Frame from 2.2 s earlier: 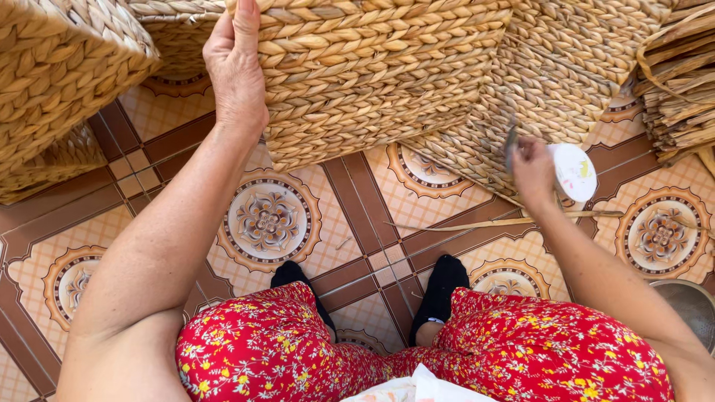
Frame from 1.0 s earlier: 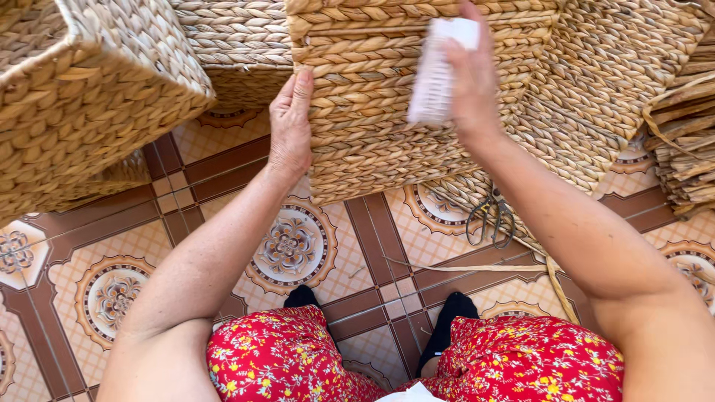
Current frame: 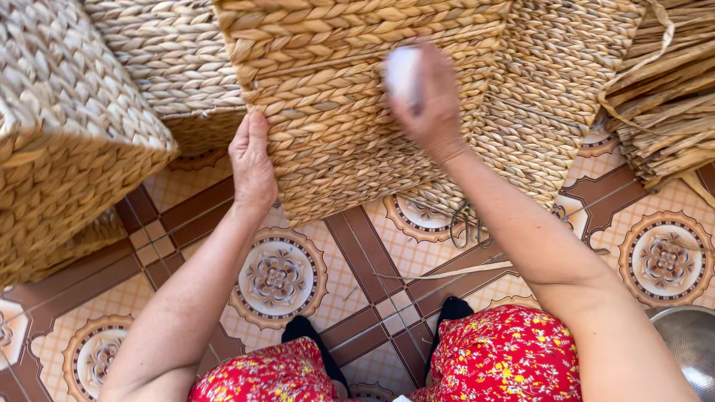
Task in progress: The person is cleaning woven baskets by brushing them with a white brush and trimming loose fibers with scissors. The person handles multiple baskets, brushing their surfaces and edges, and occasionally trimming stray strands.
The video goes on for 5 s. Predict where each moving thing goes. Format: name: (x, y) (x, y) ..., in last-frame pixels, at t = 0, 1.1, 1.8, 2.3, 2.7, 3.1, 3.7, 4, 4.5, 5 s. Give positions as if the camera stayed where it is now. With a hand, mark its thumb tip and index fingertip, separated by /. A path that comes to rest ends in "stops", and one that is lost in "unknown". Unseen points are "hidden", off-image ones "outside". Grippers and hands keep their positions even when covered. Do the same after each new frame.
white scrub brush: (403, 76) (505, 18) (498, 7) (272, 19) (427, 55) (397, 84) (455, 89) (374, 111) (408, 112) (374, 127)
flat woven panel: (363, 100) (359, 94) (362, 94) (374, 93) (371, 92) (359, 98) (361, 115) (361, 117) (370, 114) (369, 123)
left hand: (256, 114)/(273, 104) (257, 116)/(273, 106) (260, 119)/(273, 108) (262, 121)/(273, 111) (260, 121)/(277, 108) (257, 118)/(275, 109) (261, 120)/(283, 110) (257, 121)/(288, 111) stops
right hand: (397, 95)/(428, 44) outside outside (278, 66)/outside (407, 66)/(467, 18) (391, 108)/(431, 51) (436, 100)/(488, 56) (360, 132)/(406, 79) (387, 124)/(432, 68) (357, 152)/(392, 85)

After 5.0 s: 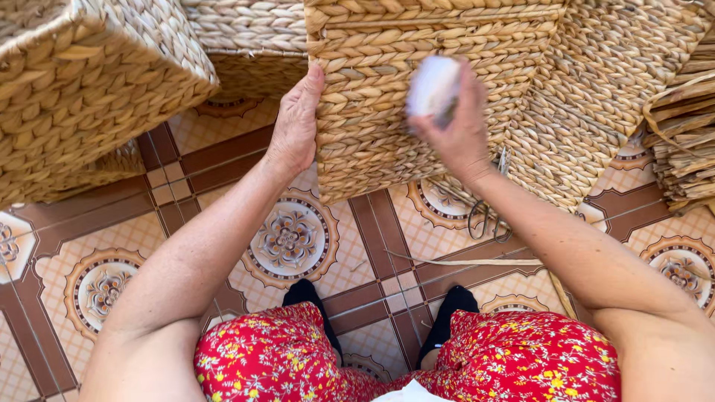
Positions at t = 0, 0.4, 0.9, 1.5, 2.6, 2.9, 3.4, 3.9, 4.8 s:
white scrub brush: (432, 93) (372, 132) (477, 106) (455, 102) (493, 120) (445, 131) (449, 136) (416, 141) (352, 187)
flat woven panel: (425, 89) (418, 97) (411, 82) (402, 88) (407, 96) (403, 92) (399, 92) (406, 100) (414, 107)
left hand: (311, 67)/(342, 63) (305, 68)/(335, 66) (308, 76)/(334, 75) (305, 77)/(328, 71) (302, 77)/(327, 75) (301, 73)/(325, 69) (299, 75)/(325, 68) (314, 82)/(345, 81) (319, 75)/(348, 79)
right hand: (402, 121)/(457, 50) (371, 171)/(396, 105) (456, 127)/(515, 82) (453, 125)/(507, 78) (466, 134)/(525, 95) (442, 157)/(487, 114) (441, 157)/(487, 118) (393, 162)/(443, 109) (353, 226)/(372, 160)

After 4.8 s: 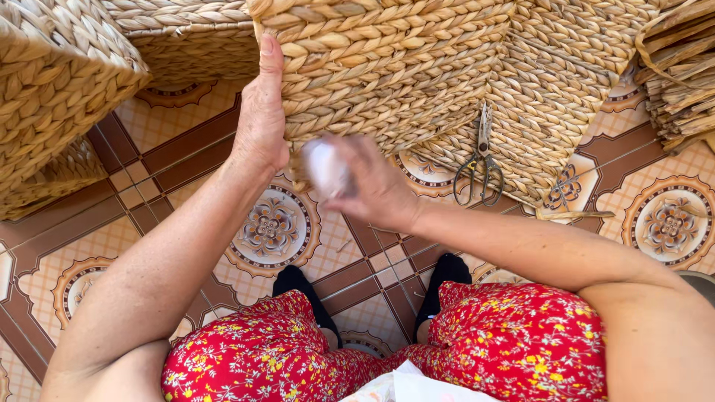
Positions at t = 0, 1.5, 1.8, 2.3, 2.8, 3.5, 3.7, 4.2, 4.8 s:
white scrub brush: (325, 169) (457, 103) (498, 95) (480, 99) (314, 155) (327, 156) (427, 117) (340, 101) (358, 68)
flat woven panel: (380, 73) (377, 69) (378, 71) (379, 77) (388, 75) (384, 85) (382, 86) (389, 75) (394, 70)
right hand: (332, 210)/(342, 138) (436, 127)/(483, 78) (466, 108)/(521, 67) (455, 108)/(507, 69) (324, 196)/(341, 118) (335, 197)/(346, 128) (409, 137)/(451, 81) (341, 147)/(369, 62) (350, 104)/(392, 13)

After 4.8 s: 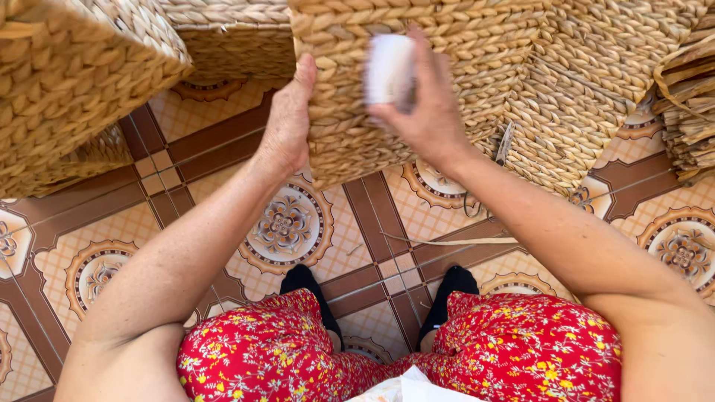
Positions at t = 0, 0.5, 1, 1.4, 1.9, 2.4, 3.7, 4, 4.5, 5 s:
white scrub brush: (389, 74) (403, 59) (434, 64) (478, 28) (498, 3) (503, 50) (371, 218) stops
metal scissors: (498, 160) (498, 160) (498, 160) (498, 160) (498, 160) (498, 160) (499, 182) (531, 173) (546, 74) (498, 16)
flat woven panel: (419, 78) (403, 74) (397, 66) (391, 55) (393, 56) (401, 60) (408, 64) (406, 65) (405, 63) (397, 61)
left hand: (302, 57)/(333, 63) (298, 63)/(327, 64) (288, 63)/(317, 59) (285, 62)/(314, 60) (284, 64)/(314, 64) (278, 70)/(305, 68) (403, 17)/(403, 5) (414, 6)/outside outside outside
right hand: (374, 109)/(422, 23) (391, 102)/(441, 23) (423, 102)/(477, 34) (445, 61)/outside (461, 35)/outside (470, 78)/(536, 13) (487, 202)/(511, 188) (530, 191)/(546, 176) (540, 104)/(565, 63) (506, 70)/(513, 9)

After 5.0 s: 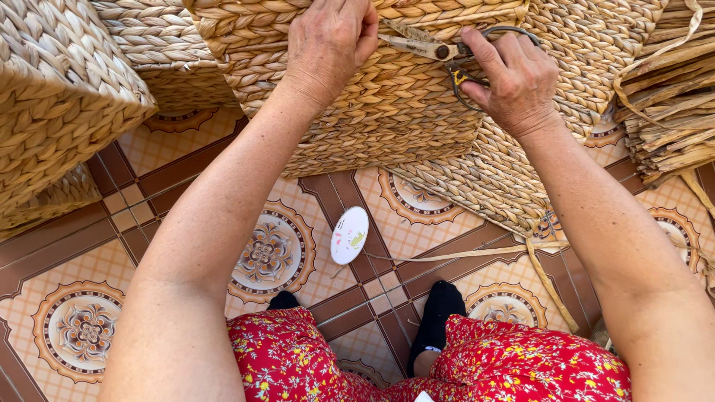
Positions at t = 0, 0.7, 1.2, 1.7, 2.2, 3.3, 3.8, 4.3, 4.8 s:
metal scissors: (452, 54) (442, 46) (453, 58) (443, 71) (430, 71) (420, 191) (424, 195) (424, 198) (437, 201)
flat woven panel: (363, 84) (362, 82) (359, 83) (361, 76) (368, 78) (374, 29) (384, 26) (376, 29) (378, 39)
left hand: (371, 18)/(364, 17) (370, 19)/(362, 19) (346, 13)/(339, 16) (352, 59)/(343, 52) (361, 51)/(354, 47) outside outside outside outside
right hand: (468, 88)/(469, 34) (460, 78)/(456, 29) (461, 86)/(468, 43) (456, 98)/(447, 53) (448, 97)/(436, 55) (434, 207)/(427, 180) (439, 210)/(427, 181) (437, 214)/(424, 184) (440, 171)/(443, 155)

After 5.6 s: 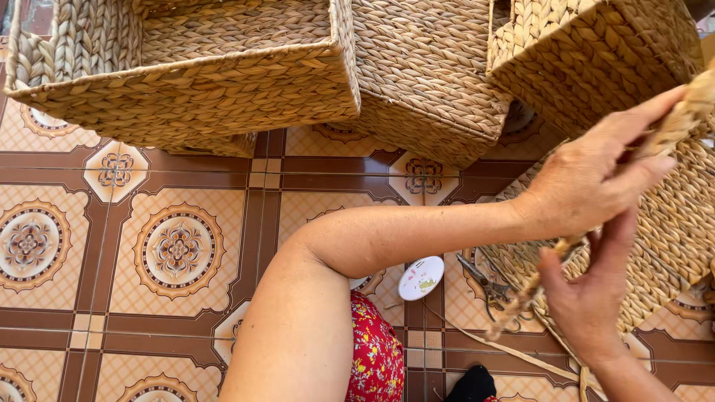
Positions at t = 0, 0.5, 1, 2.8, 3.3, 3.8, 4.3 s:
flat woven panel: (626, 184) hidden hidden (380, 145) stops
flat woven panel: (637, 240) (637, 240) (637, 240) (594, 217) (616, 221) outside outside
small woven basket with handle slot: (592, 56) (592, 56) (592, 56) (592, 56) (636, 62) (609, 83) (651, 80)
left hand: (676, 161)/(661, 98) (588, 183)/(608, 170) (510, 70)/(521, 70) (420, 118)/(433, 89) (584, 86)/(629, 20) (553, 70)/(563, 18) (619, 97)/(636, 75)

